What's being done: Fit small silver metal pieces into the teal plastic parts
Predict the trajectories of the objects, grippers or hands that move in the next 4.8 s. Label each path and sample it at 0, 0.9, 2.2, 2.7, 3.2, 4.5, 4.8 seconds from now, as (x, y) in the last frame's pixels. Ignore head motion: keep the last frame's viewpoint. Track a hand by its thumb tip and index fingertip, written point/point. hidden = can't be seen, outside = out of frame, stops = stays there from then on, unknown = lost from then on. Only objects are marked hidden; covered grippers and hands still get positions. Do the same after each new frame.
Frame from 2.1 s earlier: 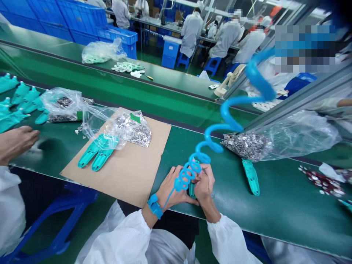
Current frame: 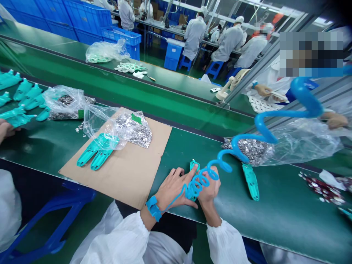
teal plastic shell: (193, 180) (193, 187) (192, 176) (193, 177) (198, 176) (198, 178) (195, 178)
small wooden-handled pressing tool: hidden (204, 179) hidden hidden hidden (220, 212) hidden
left hand: (201, 212)/(197, 166) (202, 211)/(196, 170) (191, 196)/(194, 166) (196, 203)/(197, 167) (204, 200)/(205, 181) (200, 204)/(201, 189) (199, 206)/(205, 187)

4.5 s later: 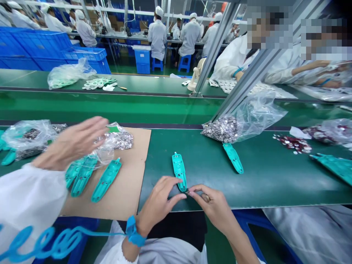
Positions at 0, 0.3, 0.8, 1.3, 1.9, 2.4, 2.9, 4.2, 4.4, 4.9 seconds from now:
small wooden-handled pressing tool: (205, 197) hidden hidden hidden (200, 187) (198, 189) (195, 189) (190, 191) (194, 191) (195, 188)
left hand: (185, 196)/(184, 182) (188, 198)/(190, 178) (187, 197)/(190, 176) (188, 201)/(191, 175) (190, 199)/(190, 179) stops
right hand: (189, 192)/(187, 193) (187, 188)/(184, 189) (187, 189)/(184, 191) (187, 190)/(187, 189) (203, 180)/(201, 182) (202, 184)/(201, 187) (197, 184)/(197, 188) (190, 187)/(190, 191) (197, 186)/(197, 189) (198, 183)/(199, 187)

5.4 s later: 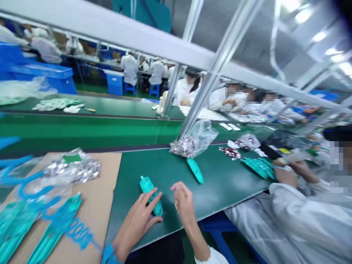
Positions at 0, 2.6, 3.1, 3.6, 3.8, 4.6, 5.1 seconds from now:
teal plastic shell: (151, 196) (192, 175) stops
teal plastic shell: (57, 230) (141, 195) (144, 204) (148, 201) (153, 197) stops
small silver metal piece: hidden hidden hidden (191, 169) (169, 203) (161, 215) (160, 214)
left hand: (161, 218)/(164, 193) (145, 217)/(145, 192) (144, 236)/(145, 198) (155, 237)/(149, 204) (166, 229)/(157, 195) (165, 222)/(159, 195) (163, 220)/(159, 195)

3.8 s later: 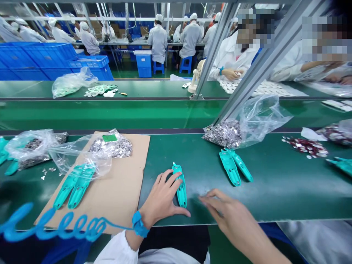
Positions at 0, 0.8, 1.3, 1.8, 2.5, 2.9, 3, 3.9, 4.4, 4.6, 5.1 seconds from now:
small wooden-handled pressing tool: hidden hidden hidden hidden (198, 182) (193, 181) (192, 180) (189, 187) (192, 188) (188, 189) (189, 188)
small silver metal piece: (199, 197) (187, 204) (187, 203) hidden hidden hidden hidden hidden hidden hidden hidden
left hand: (193, 222)/(184, 183) (192, 213)/(186, 184) (190, 210)/(186, 184) (195, 217)/(186, 183) stops
right hand: (205, 203)/(196, 203) (189, 207)/(188, 209) (190, 206)/(190, 207) (193, 204)/(192, 210) (202, 172)/(201, 181) (196, 173)/(197, 178) (195, 173)/(196, 178) (191, 176)/(192, 183) (195, 176)/(196, 184) (192, 176)/(192, 184) (192, 177)/(192, 184)

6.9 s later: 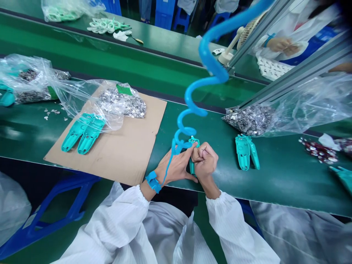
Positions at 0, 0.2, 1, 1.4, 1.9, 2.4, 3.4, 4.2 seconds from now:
small wooden-handled pressing tool: (200, 158) (199, 157) (204, 159) (220, 175) (212, 176) (210, 178) (209, 178) (218, 177)
left hand: (199, 180)/(199, 144) (200, 180)/(198, 144) (201, 187)/(196, 145) (203, 183)/(200, 152) (201, 182)/(198, 153) (200, 180)/(197, 154) (199, 181)/(198, 155) (199, 182)/(199, 146)
right hand: (202, 149)/(201, 159) (199, 150)/(199, 159) (209, 148)/(209, 157) (232, 168)/(227, 176) (221, 168)/(218, 176) (217, 169)/(214, 178) (216, 169)/(212, 177) (232, 172)/(220, 174)

